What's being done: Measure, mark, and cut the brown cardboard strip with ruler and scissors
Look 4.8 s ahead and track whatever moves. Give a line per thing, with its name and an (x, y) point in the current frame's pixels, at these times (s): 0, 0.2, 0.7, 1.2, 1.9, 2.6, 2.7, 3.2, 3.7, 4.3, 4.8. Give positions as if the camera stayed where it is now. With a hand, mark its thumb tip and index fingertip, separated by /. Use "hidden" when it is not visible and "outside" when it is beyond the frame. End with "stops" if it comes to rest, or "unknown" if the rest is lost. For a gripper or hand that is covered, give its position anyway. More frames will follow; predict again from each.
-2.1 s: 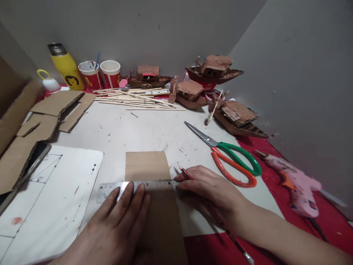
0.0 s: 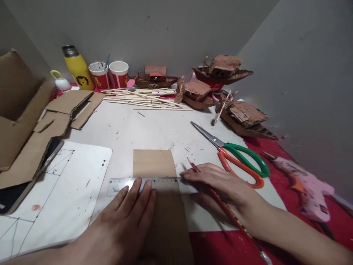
red and black pencil: (226, 208) (259, 199) (174, 160) (168, 158) (172, 157) (193, 158) (196, 156) (207, 159) (215, 161) (249, 175) (213, 218)
left hand: (151, 253)/(156, 195) (155, 255)/(155, 194) (159, 255)/(156, 196) (159, 250)/(157, 196) (158, 250)/(157, 195) (149, 236)/(156, 195) (149, 236)/(157, 196) (153, 243)/(156, 195) (153, 240)/(156, 194) (151, 234)/(156, 195) (146, 250)/(162, 206)
right hand: (198, 192)/(187, 182) (204, 183)/(185, 180) (144, 166)/(147, 175) (139, 169)/(140, 178) (146, 169)/(153, 179) (166, 168)/(174, 179) (169, 168)/(176, 178) (176, 166)/(187, 180) (181, 168)/(191, 182) (192, 168)/(185, 174) (189, 206)/(179, 190)

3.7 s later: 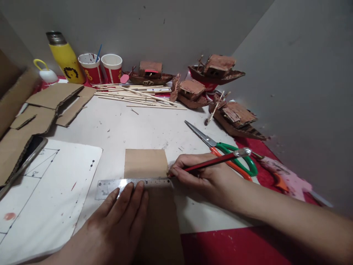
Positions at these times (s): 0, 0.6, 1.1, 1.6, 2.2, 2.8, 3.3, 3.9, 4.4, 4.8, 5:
clear plastic ruler: (135, 188) (135, 187) (137, 194) (160, 159) (195, 161) (195, 163) (167, 182) (160, 199) outside (148, 249) (160, 235)
red and black pencil: (208, 163) (241, 177) (205, 220) (220, 180) (233, 166) (241, 168) (253, 206) (262, 174) (255, 210) (284, 209) (275, 240)
brown cardboard strip: (154, 209) (154, 209) (154, 209) (154, 209) (161, 234) (162, 226) (165, 228) stops
left hand: (144, 245)/(148, 196) (142, 238)/(148, 197) (136, 255)/(154, 209) (120, 159)/(116, 149) (136, 162)/(135, 155) (130, 167)/(129, 157) (138, 186)/(140, 150) (157, 200)/(142, 201) (174, 203)/outside (190, 233)/(160, 232) (195, 236)/(159, 228)
right hand: (174, 169)/(184, 183) (185, 169)/(178, 175) (182, 208)/(171, 191) (190, 176)/(184, 160) (216, 164)/(205, 138) (222, 162)/(213, 139) (208, 199)/(190, 171) (211, 160)/(209, 153) (196, 201)/(194, 189) (230, 180)/(212, 170) (220, 222)/(186, 197)

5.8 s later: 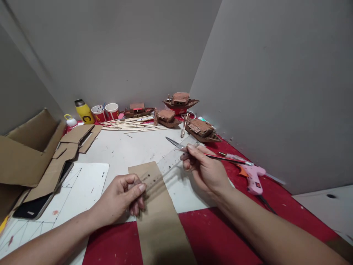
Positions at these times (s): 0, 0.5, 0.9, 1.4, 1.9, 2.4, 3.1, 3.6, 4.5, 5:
clear plastic ruler: (164, 167) (167, 164) (169, 163) (172, 163) (170, 162) (170, 176) (152, 185) (140, 157) (155, 161) (138, 151)
red and black pencil: (216, 157) (222, 162) (228, 172) (230, 177) (225, 169) (212, 179) (206, 174) (181, 206) (215, 161) (206, 161)
left hand: (147, 184)/(141, 197) (143, 180)/(140, 190) (132, 181)/(134, 187) (141, 175)/(141, 179) (139, 175)/(145, 175) (149, 197)/(155, 171) (149, 189)/(150, 204) (135, 170)/(141, 166) (132, 164)/(134, 158) (131, 162)/(129, 164)
right hand: (186, 146)/(184, 151) (193, 146)/(191, 152) (194, 153)/(189, 157) (194, 153)/(191, 156) (191, 150)/(189, 151) (181, 165)/(176, 165) (180, 158)/(173, 158) (155, 212)/(145, 192) (179, 156)/(181, 163) (179, 149)/(178, 148)

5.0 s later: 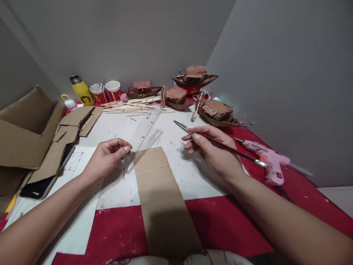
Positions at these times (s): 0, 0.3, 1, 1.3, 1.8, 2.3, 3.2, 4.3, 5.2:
clear plastic ruler: (142, 135) (140, 136) (131, 139) (131, 141) (135, 141) (152, 133) (163, 142) stops
red and black pencil: (225, 146) (227, 141) (201, 147) (192, 139) (189, 140) (197, 136) (146, 174) hidden hidden
left hand: (133, 147)/(131, 150) (134, 147)/(131, 151) (135, 144)/(127, 149) (140, 149)/(132, 152) (143, 152)/(136, 157) (144, 144)/(146, 148) (149, 140)/(150, 145) (146, 143)/(148, 139) (146, 143)/(148, 142)
right hand: (191, 133)/(189, 132) (191, 136)/(184, 137) (173, 148)/(167, 154) (167, 141)/(163, 146) (165, 139)/(163, 144) (177, 131)/(172, 138) (156, 194)/(144, 183) (149, 213)/(143, 204) (150, 209)/(142, 202)

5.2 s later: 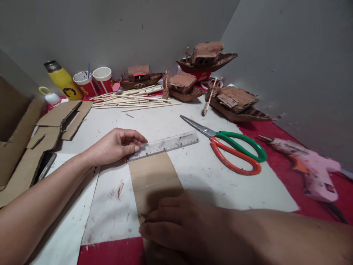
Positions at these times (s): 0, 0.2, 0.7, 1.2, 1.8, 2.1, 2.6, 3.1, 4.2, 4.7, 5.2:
clear plastic ruler: (164, 145) (165, 145) (163, 146) (161, 146) (161, 145) (159, 146) (156, 149) stops
red and black pencil: hidden hidden (144, 219) (143, 219) (144, 220) (219, 163) (189, 157) (188, 160) (185, 158) stops
right hand: (154, 259)/(142, 239) (154, 256)/(143, 239) (152, 257)/(142, 239) (149, 249)/(138, 240) (161, 258)/(142, 240) (165, 161)/(162, 167) (156, 157)/(158, 162) (155, 158)/(155, 163) stops

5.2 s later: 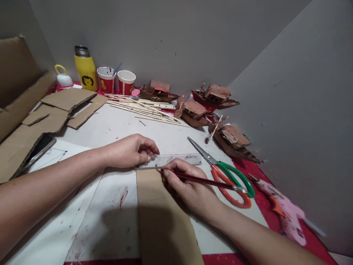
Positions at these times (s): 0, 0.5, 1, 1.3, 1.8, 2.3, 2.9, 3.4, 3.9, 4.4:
clear plastic ruler: (168, 160) (168, 160) (168, 161) (168, 160) (169, 161) (172, 158) (173, 158) (175, 153) (174, 155) (171, 155)
red and black pencil: (199, 180) (201, 179) (200, 180) (200, 180) (206, 177) (239, 173) (238, 169) (247, 173) (218, 182) (205, 178)
left hand: (152, 160)/(159, 159) (153, 160)/(159, 159) (152, 160)/(159, 159) (152, 160)/(159, 159) (152, 160)/(159, 160) (159, 159)/(160, 158) (160, 158)/(160, 157) (159, 152)/(159, 147) (156, 155)/(159, 151) (156, 166)/(158, 154)
right hand: (165, 170)/(165, 178) (165, 171)/(166, 179) (165, 170)/(165, 178) (164, 170)/(165, 178) (168, 167)/(168, 173) (196, 162)/(197, 164) (198, 157)/(196, 164) (204, 156)/(202, 161) (178, 172)/(176, 171) (172, 170)/(171, 173)

